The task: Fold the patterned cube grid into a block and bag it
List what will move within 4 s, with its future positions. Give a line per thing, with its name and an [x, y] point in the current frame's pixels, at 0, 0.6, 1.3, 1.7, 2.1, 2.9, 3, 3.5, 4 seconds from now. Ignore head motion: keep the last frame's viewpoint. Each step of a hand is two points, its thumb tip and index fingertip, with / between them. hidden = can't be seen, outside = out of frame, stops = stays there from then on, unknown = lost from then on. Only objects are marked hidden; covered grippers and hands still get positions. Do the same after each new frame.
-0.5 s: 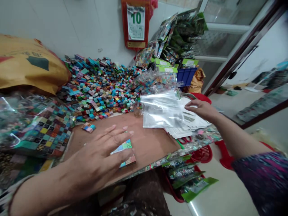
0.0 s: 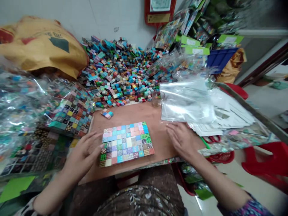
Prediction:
left hand: [103, 144]/[102, 134] [104, 136]/[101, 129] [104, 131]/[107, 125] [108, 132]/[112, 129] [108, 132]/[111, 128] [106, 141]/[105, 135] [108, 142]/[108, 135] [108, 143]/[106, 136] [109, 143]/[110, 142]
right hand: [168, 131]/[165, 125] [146, 127]/[148, 120] [121, 174]/[114, 150] [118, 169]/[110, 153] [116, 171]/[109, 152] [140, 131]/[145, 129] [138, 132]/[141, 131] [141, 131]/[143, 132] [140, 137]/[141, 134]

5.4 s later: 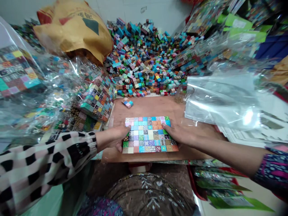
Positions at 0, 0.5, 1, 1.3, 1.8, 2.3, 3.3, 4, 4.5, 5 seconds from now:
left hand: [132, 126]/[132, 128] [135, 128]/[135, 134] [137, 130]/[137, 134] [138, 130]/[137, 134] [137, 130]/[135, 129] [137, 130]/[135, 130] [138, 130]/[134, 130] [141, 130]/[136, 128] stops
right hand: [162, 123]/[163, 121] [166, 124]/[166, 126] [166, 128]/[165, 129] [164, 129]/[164, 129] [163, 129]/[161, 127] unknown

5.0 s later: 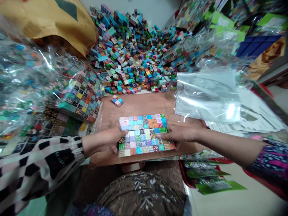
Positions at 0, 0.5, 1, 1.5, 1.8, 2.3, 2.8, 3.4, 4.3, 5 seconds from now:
patterned cube grid block: [145, 135] [145, 135] [145, 135] [144, 135] [144, 134] [144, 134] [144, 133] [143, 132] [142, 124] [139, 115]
left hand: [130, 131]/[126, 127] [131, 130]/[127, 129] [131, 130]/[127, 128] [127, 130]/[124, 128] [127, 130]/[123, 127] [127, 130]/[124, 127] [127, 130]/[124, 126] [126, 128]/[123, 126] [125, 120]/[121, 113] unknown
right hand: [155, 138]/[152, 132] [155, 137]/[153, 132] [155, 137]/[152, 130] [155, 138]/[154, 131] [154, 137]/[154, 128] [154, 137]/[154, 129] [154, 136]/[154, 128] [153, 135]/[153, 128] [152, 126]/[150, 115] [151, 119]/[153, 103]

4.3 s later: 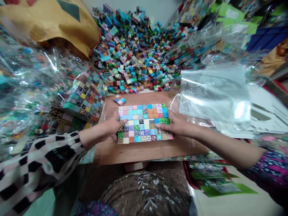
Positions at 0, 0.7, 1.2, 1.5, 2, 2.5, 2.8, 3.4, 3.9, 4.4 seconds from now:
patterned cube grid block: [144, 124] [141, 115] [141, 116] [141, 117] [142, 120] [143, 126] stops
right hand: [155, 126]/[153, 115] [154, 118]/[156, 102] [154, 119]/[157, 102] [155, 121]/[161, 101] [157, 127]/[168, 102] [158, 136]/[165, 118] [160, 138]/[168, 117] [161, 135]/[163, 115] [162, 135]/[165, 114] [160, 140]/[161, 107]

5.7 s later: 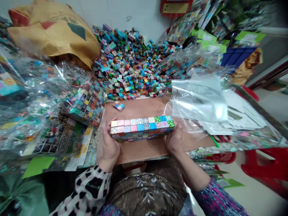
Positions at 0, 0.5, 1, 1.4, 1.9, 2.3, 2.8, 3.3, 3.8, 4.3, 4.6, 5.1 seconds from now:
right hand: [180, 123]/[165, 118] [172, 125]/[165, 120] [172, 123]/[162, 117] [174, 119]/[163, 111] [141, 133]/[141, 119] [144, 132]/[139, 111] [182, 112]/[159, 111] [178, 112]/[159, 112] [181, 112]/[160, 111] [174, 114]/[154, 116] [173, 114]/[155, 114] [179, 108]/[156, 108]

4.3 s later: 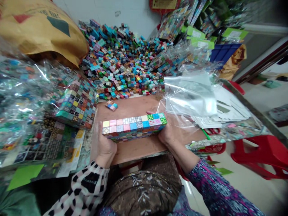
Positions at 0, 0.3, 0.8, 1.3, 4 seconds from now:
left hand: [101, 120]/[104, 111] [101, 121]/[109, 113] [93, 118]/[117, 115] [95, 116]/[117, 114] [95, 128]/[107, 119]
right hand: [166, 111]/[147, 114] [165, 111]/[148, 112] [171, 104]/[149, 106] [168, 104]/[148, 107] [161, 114]/[152, 114]

